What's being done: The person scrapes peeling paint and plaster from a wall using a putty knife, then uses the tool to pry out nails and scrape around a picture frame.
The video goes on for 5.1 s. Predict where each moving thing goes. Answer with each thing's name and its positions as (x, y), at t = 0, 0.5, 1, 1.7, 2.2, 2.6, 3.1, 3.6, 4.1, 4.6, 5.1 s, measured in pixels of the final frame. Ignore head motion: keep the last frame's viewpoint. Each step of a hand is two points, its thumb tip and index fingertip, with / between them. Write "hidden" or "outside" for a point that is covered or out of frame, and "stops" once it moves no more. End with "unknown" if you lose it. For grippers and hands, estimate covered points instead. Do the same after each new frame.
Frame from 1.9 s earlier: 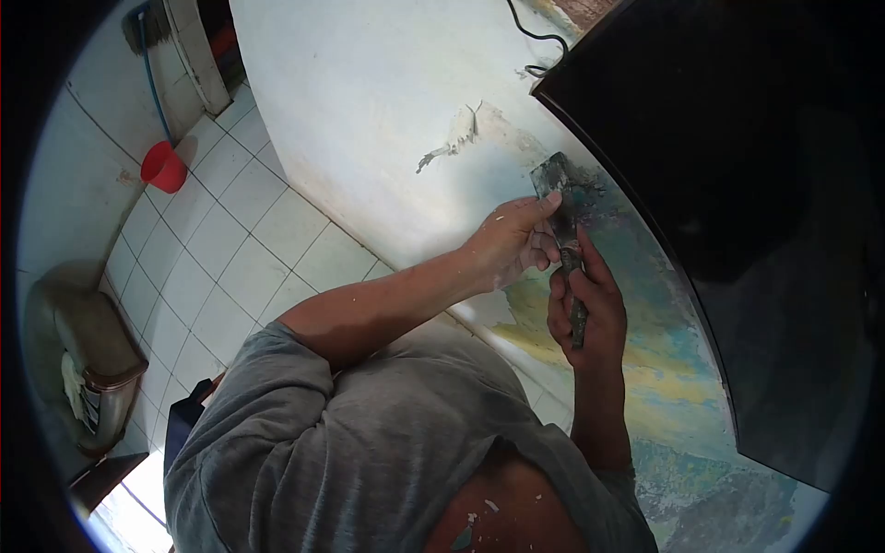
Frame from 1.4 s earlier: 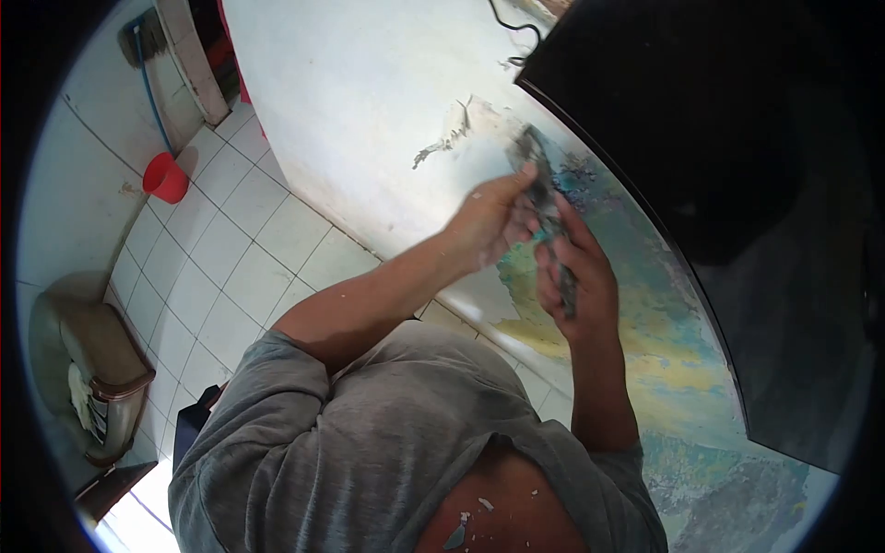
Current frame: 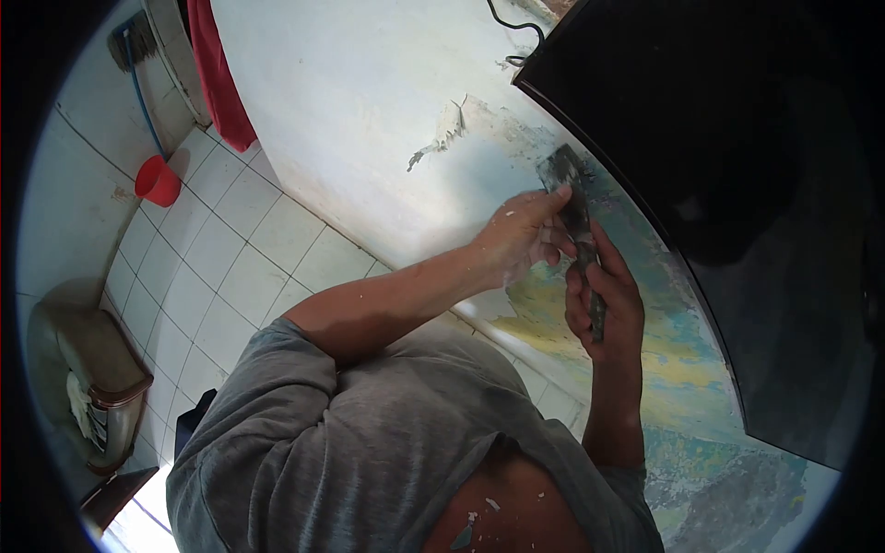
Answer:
metal putty knife: (578, 225) (547, 196) (542, 193) (530, 178) (521, 168) (524, 169) (536, 187) (500, 151) (502, 168) (494, 146) (496, 151)
left hand: (563, 184)/(564, 215) (530, 154)/(541, 185) (524, 153)/(538, 181) (510, 133)/(517, 167) (506, 122)/(506, 157) (508, 112)/(507, 149) (531, 146)/(525, 180) (486, 103)/(484, 138) (494, 123)/(491, 155) (495, 104)/(486, 132) (493, 98)/(488, 131)
right hand: (590, 266)/(586, 221) (565, 236)/(558, 195) (556, 228)/(548, 187) (543, 212)/(540, 175) (532, 206)/(533, 163) (532, 209)/(534, 164) (547, 233)/(550, 190) (511, 198)/(515, 155) (508, 206)/(507, 164) (499, 187)/(502, 148) (507, 183)/(507, 146)

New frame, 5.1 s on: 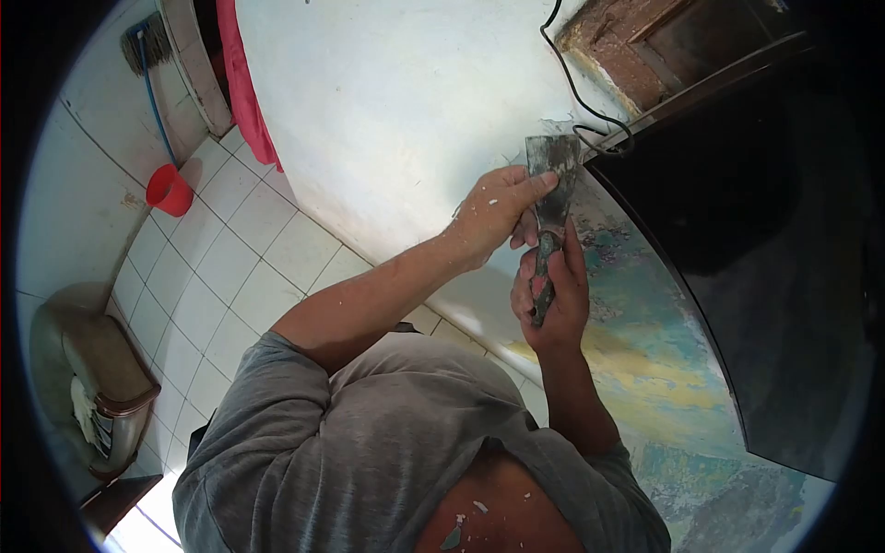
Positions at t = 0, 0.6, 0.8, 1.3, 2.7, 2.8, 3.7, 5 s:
metal putty knife: (550, 214) (541, 158) (537, 136) (539, 192) (540, 142) (522, 178) (542, 181) (536, 226)
left hand: (554, 166)/(543, 193) (545, 115)/(539, 140) (539, 93)/(531, 116) (552, 168)/(532, 180) (547, 115)/(532, 135) (532, 153)/(515, 168) (549, 152)/(535, 152) (536, 195)/(531, 214)
right hand: (560, 246)/(557, 206) (549, 199)/(543, 155) (554, 177)/(546, 141) (541, 228)/(531, 199) (540, 181)/(519, 167) (522, 212)/(500, 200) (548, 203)/(520, 193) (530, 265)/(520, 244)

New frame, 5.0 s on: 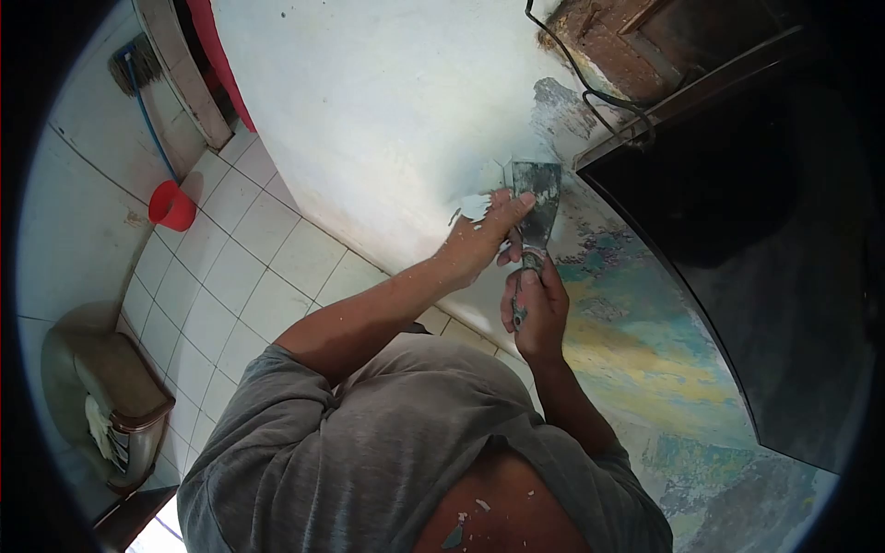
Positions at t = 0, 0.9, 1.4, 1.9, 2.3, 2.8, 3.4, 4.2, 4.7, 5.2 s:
metal putty knife: (534, 232) (534, 222) (536, 223) (536, 217) (537, 232) (523, 225) (525, 220) (516, 202) (510, 195) (507, 198)
left hand: (531, 200)/(529, 220) (526, 181)/(523, 205) (527, 190)/(524, 215) (532, 183)/(523, 210) (538, 198)/(523, 225) (527, 184)/(515, 211) (520, 184)/(511, 215) (511, 167)/(509, 194) (505, 160)/(503, 187) (507, 161)/(498, 189)
right hand: (529, 272)/(518, 252) (531, 257)/(526, 226) (530, 257)/(528, 222) (527, 261)/(526, 226) (526, 264)/(526, 232) (507, 261)/(502, 243) (522, 258)/(509, 230) (507, 241)/(501, 206) (503, 231)/(487, 212) (498, 229)/(485, 203)

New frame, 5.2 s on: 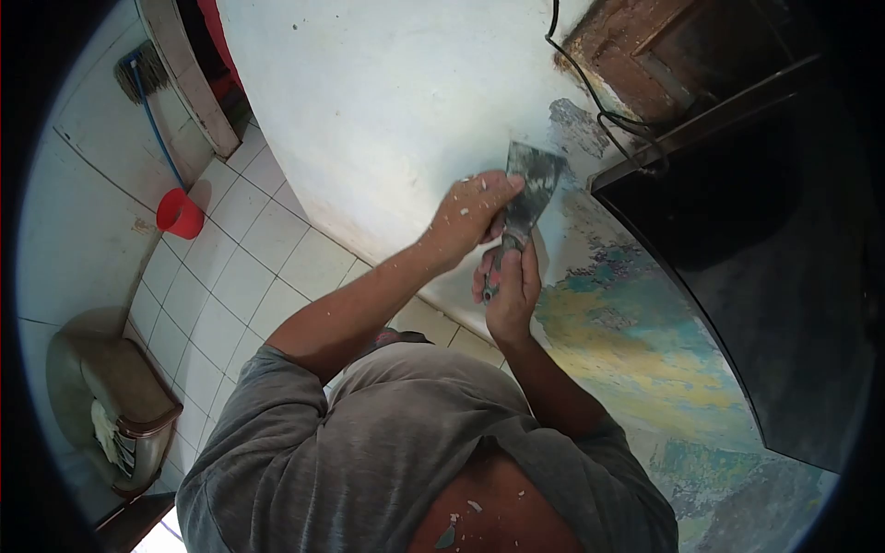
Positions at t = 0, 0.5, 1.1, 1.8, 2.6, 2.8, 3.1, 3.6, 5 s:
metal putty knife: (521, 214) (524, 209) (525, 191) (518, 171) (518, 174) (517, 158) (505, 200) (532, 219) (528, 167)
left hand: (523, 178)/(513, 206) (521, 173)/(507, 205) (518, 159)/(512, 189) (517, 136)/(509, 167) (515, 134)/(501, 172) (507, 119)/(504, 145) (503, 183)/(506, 164) (524, 171)/(540, 190) (525, 109)/(541, 132)
right hand: (512, 245)/(500, 219) (515, 243)/(499, 218) (513, 231)/(503, 199) (505, 214)/(487, 194) (507, 212)/(491, 191) (503, 200)/(500, 164) (496, 258)/(519, 210) (518, 292)/(538, 236) (512, 240)/(534, 176)

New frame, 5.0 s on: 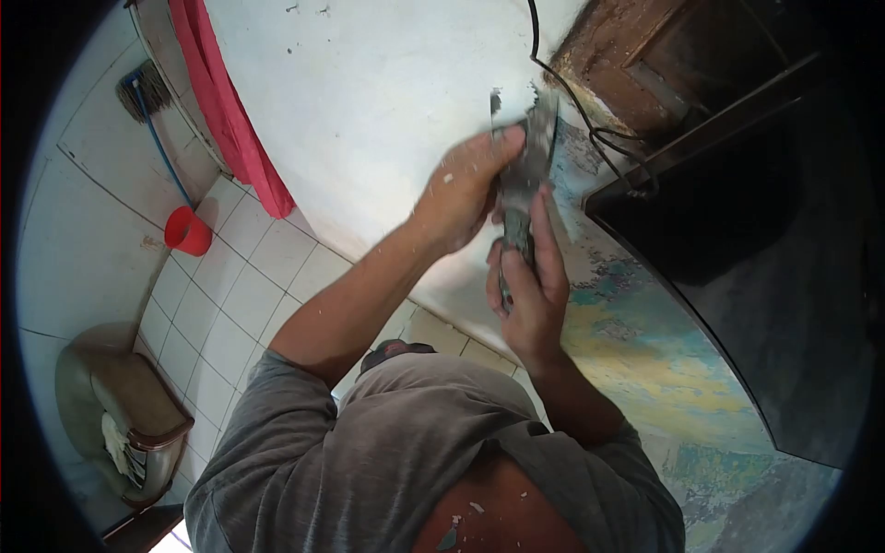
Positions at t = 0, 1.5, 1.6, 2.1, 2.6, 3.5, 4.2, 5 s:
metal putty knife: (521, 187) (497, 128) (491, 133) (488, 177) (507, 225) (595, 303) (627, 321) (601, 323)
left hand: (515, 129)/(534, 151) (505, 66)/(512, 93) (502, 75)/(507, 106) (507, 121)/(501, 154) (510, 181)/(512, 213) (599, 275)/(593, 288) (622, 291)/(615, 308) (598, 292)/(596, 306)
right hand: (509, 260)/(529, 195) (476, 206)/(508, 145) (474, 204)/(511, 139) (471, 233)/(512, 175) (496, 278)/(521, 229) (597, 343)/(602, 306) (630, 352)/(631, 315) (602, 358)/(604, 316)

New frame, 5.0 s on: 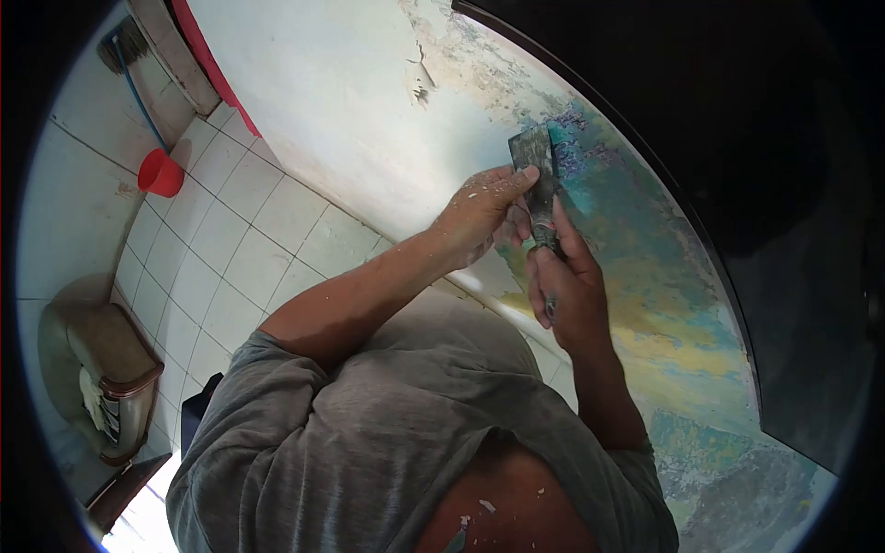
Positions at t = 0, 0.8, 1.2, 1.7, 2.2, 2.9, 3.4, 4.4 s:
metal putty knife: (541, 210) (530, 204) (526, 200) (534, 194) (508, 161) (561, 153) (569, 145) (555, 159)
left hand: (534, 166)/(535, 190) (519, 162)/(525, 184) (518, 160)/(524, 181) (526, 157)/(531, 178) (498, 120)/(507, 145) (564, 165)/(558, 168) (571, 183)/(538, 180) (561, 187)/(532, 198)
right hand: (542, 256)/(548, 205) (532, 248)/(535, 202) (535, 237)/(533, 196) (546, 225)/(535, 190) (522, 196)/(515, 160) (560, 217)/(561, 172) (552, 209)/(554, 171) (552, 210)/(546, 195)

